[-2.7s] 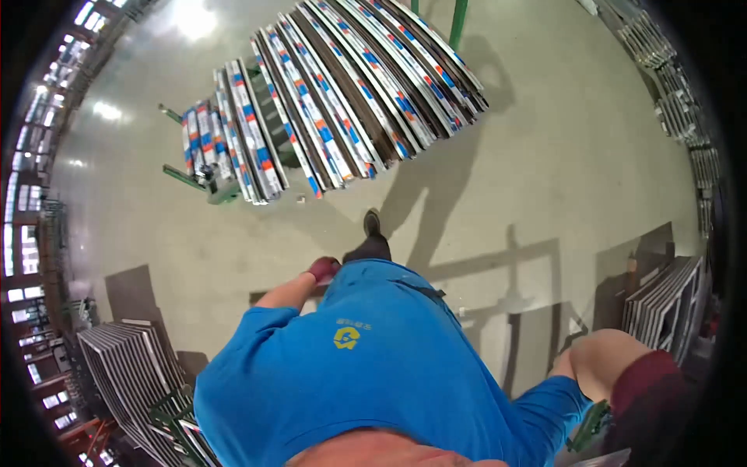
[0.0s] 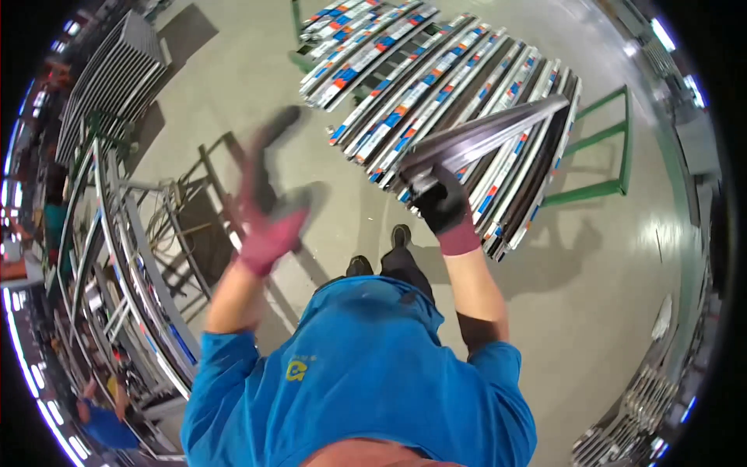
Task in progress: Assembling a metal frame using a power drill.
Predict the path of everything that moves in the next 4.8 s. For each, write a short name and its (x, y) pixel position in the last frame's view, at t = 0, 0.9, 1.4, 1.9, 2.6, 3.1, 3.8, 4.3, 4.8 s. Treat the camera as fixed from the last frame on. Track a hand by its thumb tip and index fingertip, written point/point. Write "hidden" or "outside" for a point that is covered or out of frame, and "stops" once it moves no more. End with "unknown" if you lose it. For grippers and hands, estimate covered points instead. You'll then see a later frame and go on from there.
brown aluminium crossbar with printed film: (484, 134) (365, 166) (249, 244) (159, 252) (127, 291) (130, 346) (126, 367) (116, 369) (127, 383)
left hand: (303, 195)/(266, 130) (217, 212)/(208, 208) (188, 291)/(187, 279) (165, 264)/(181, 250) (139, 283)/(152, 271) (151, 317)/(155, 304) (164, 340)/(167, 337) (155, 346)/(155, 346) (129, 370)/(134, 363)
right hand: (440, 173)/(429, 166) (461, 162)/(465, 128) (395, 220)/(385, 205) (253, 248)/(237, 231) (126, 284)/(128, 283) (117, 346)/(122, 341) (127, 354)/(133, 349) (118, 358)/(124, 351) (144, 357)/(146, 355)

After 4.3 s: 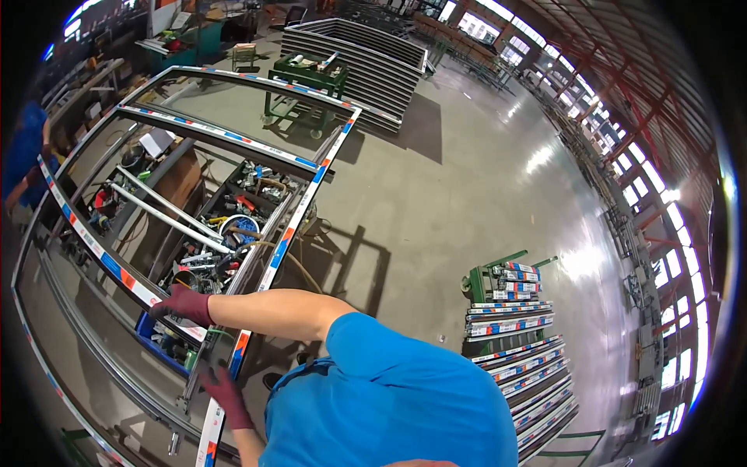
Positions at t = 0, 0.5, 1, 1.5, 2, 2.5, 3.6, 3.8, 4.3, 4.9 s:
brown aluminium crossbar with printed film: (99, 255) (89, 275) (133, 288) (140, 299) (150, 308) (166, 328) (146, 321) (140, 317) (100, 293) (100, 293)
grey pneumatic power drill: hidden hidden (223, 290) (223, 290) (223, 290) (223, 290) (223, 290) (223, 290) (223, 290) (238, 276)
left hand: (220, 367)/(208, 357) (147, 335)/(153, 327) (157, 325)/(163, 326) (155, 332)/(167, 337) (163, 340)/(172, 339) (191, 355)/(195, 358) (201, 372)/(190, 375) (192, 373)/(169, 377) (223, 278)/(218, 279) (232, 272)/(228, 269)
right hand: (154, 315)/(164, 309) (178, 344)/(178, 340) (229, 365)/(228, 353) (183, 351)/(171, 350) (194, 346)/(192, 343) (296, 347)/(296, 345) (353, 333)/(356, 337) (364, 328)/(366, 332) (351, 317)/(354, 323) (308, 281)/(308, 275)

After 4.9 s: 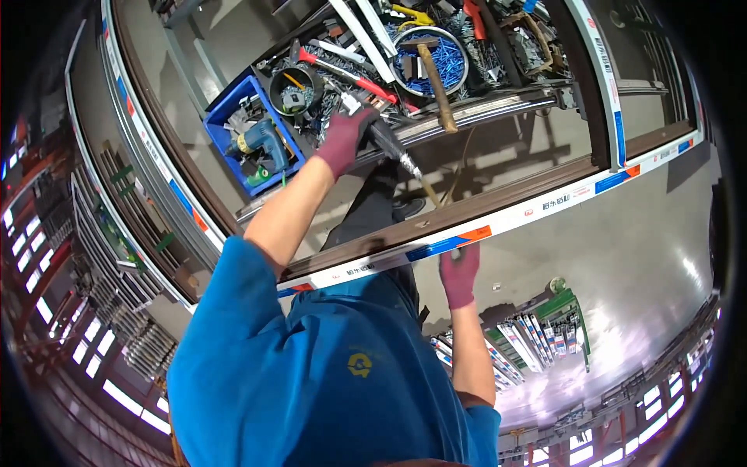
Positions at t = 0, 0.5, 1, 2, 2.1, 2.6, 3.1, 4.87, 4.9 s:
grey pneumatic power drill: (379, 134) (440, 201) (460, 275) (457, 291) (459, 299) (376, 357) (325, 358) (308, 316) (308, 316)
long blue screw: hidden hidden hidden hidden hidden (329, 332) (276, 328) (276, 297) (277, 298)
left hand: (373, 124)/(372, 110) (440, 168)/(429, 159) (455, 69)/(450, 67) (437, 82)/(430, 92) (429, 113)/(430, 125) (330, 338)/(344, 334) (282, 335)/(289, 331) (285, 252)/(268, 228) (284, 251)/(267, 227)
right hand: (450, 242)/(458, 234) (426, 242)/(433, 228) (438, 286)/(450, 279) (437, 305)/(447, 302) (438, 315)/(450, 309) (372, 374)/(386, 354) (327, 368)/(339, 359) (309, 335)/(326, 317) (309, 336)/(325, 317)

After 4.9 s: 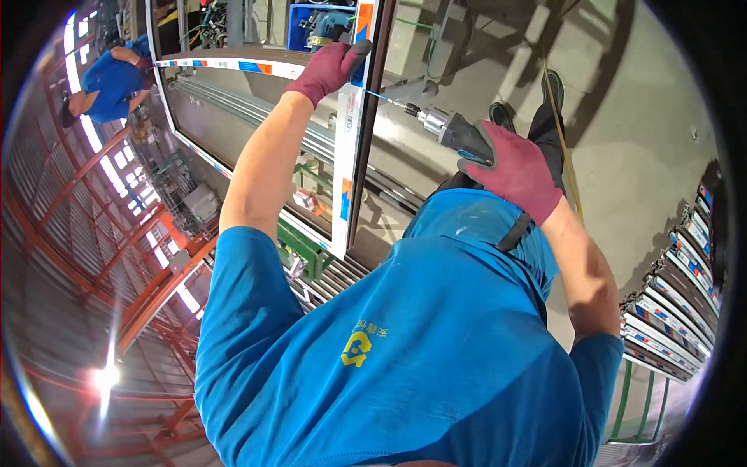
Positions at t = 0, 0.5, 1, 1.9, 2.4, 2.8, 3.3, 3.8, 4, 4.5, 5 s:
grey pneumatic power drill: (455, 132) (454, 131) (449, 119) (448, 117) (460, 149) (463, 153) (465, 138) (469, 127) (471, 125) (469, 122) (465, 122)
long blue screw: hidden hidden hidden hidden hidden hidden hidden (403, 93) (403, 93) (390, 92) (388, 91)
left hand: (365, 47)/(350, 56) (362, 46)/(350, 57) (371, 47)/(356, 60) (349, 40)/(350, 47) (364, 102)/(364, 84) (384, 108)/(387, 92) (408, 95)/(407, 84) (404, 91)/(405, 80) (404, 90)/(403, 80) (403, 95)/(408, 86) (325, 56)/(335, 56)
right hand: (471, 167)/(483, 122) (469, 163)/(482, 119) (463, 150)/(471, 105) (461, 150)/(472, 104) (472, 189)/(480, 143) (470, 187)/(480, 145) (473, 171)/(486, 133) (479, 157)/(487, 119) (480, 153)/(488, 115) (478, 151)/(484, 110) (472, 148)/(479, 116)

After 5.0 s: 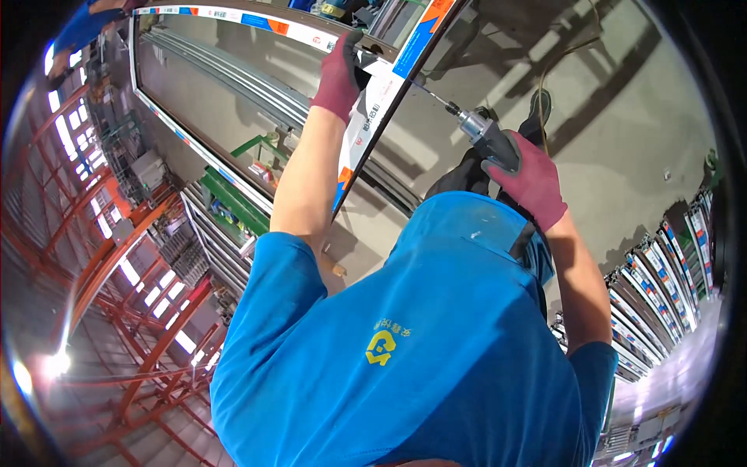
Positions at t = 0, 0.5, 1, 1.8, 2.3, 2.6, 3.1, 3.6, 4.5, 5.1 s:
brown aluminium crossbar with printed film: (233, 14) (235, 12) (234, 13) (243, 31) (243, 31) (243, 31) (243, 31) (243, 31) (229, 25) (222, 10)
grey pneumatic power drill: (487, 137) (479, 127) (470, 123) outside outside outside stops
short silver metal strip: (361, 117) (361, 117) (361, 117) (361, 117) (381, 108) (381, 97) outside hidden hidden hidden
left hand: (356, 29)/(361, 31) (354, 34)/(362, 36) (355, 33)/(364, 36) (366, 98)/(369, 102) (382, 104)/(381, 113) (391, 75)/(391, 88) outside (304, 55)/(287, 70) (323, 50)/(318, 66) (327, 30)/(320, 47)
right hand: (493, 165)/(504, 135) (486, 156)/(498, 123) (477, 154)/(491, 117) (503, 1)/(494, 11) outside (523, 14)/(518, 7) outside unknown

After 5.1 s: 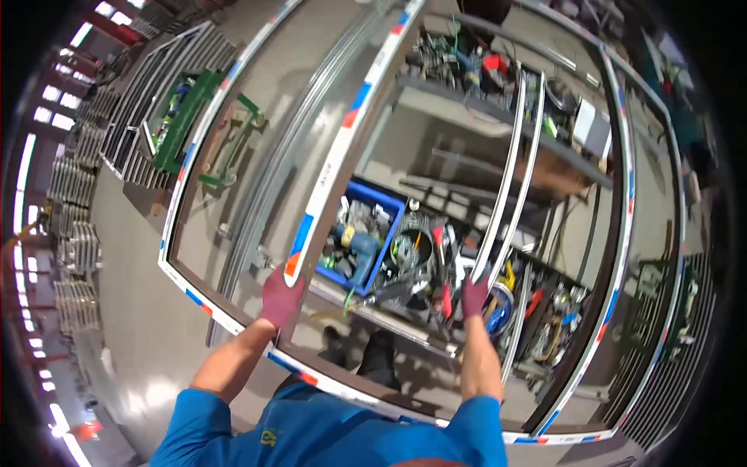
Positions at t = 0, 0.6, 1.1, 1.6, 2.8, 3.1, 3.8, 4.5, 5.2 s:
brown aluminium crossbar with printed film: (341, 152) (350, 137) (351, 124) stops
long white metal strip: (508, 181) (441, 253) (294, 235) (209, 189) (203, 125) (201, 127) (205, 125) (208, 121) (218, 110)
left hand: (304, 278)/(292, 266) (321, 273)/(307, 264) (258, 307)/(249, 281) (185, 263)/(175, 253) (189, 198)/(191, 190) (187, 198)/(188, 191) (188, 201)/(188, 191) (190, 206)/(188, 194) (217, 143)/(208, 140)
right hand: (468, 276)/(482, 272) (396, 379)/(396, 375) (306, 381)/(314, 372) (225, 274)/(237, 279) (202, 162)/(209, 165) (202, 158)/(209, 163) (213, 137)/(216, 143) (214, 108)/(227, 116) (283, 48)/(286, 55)

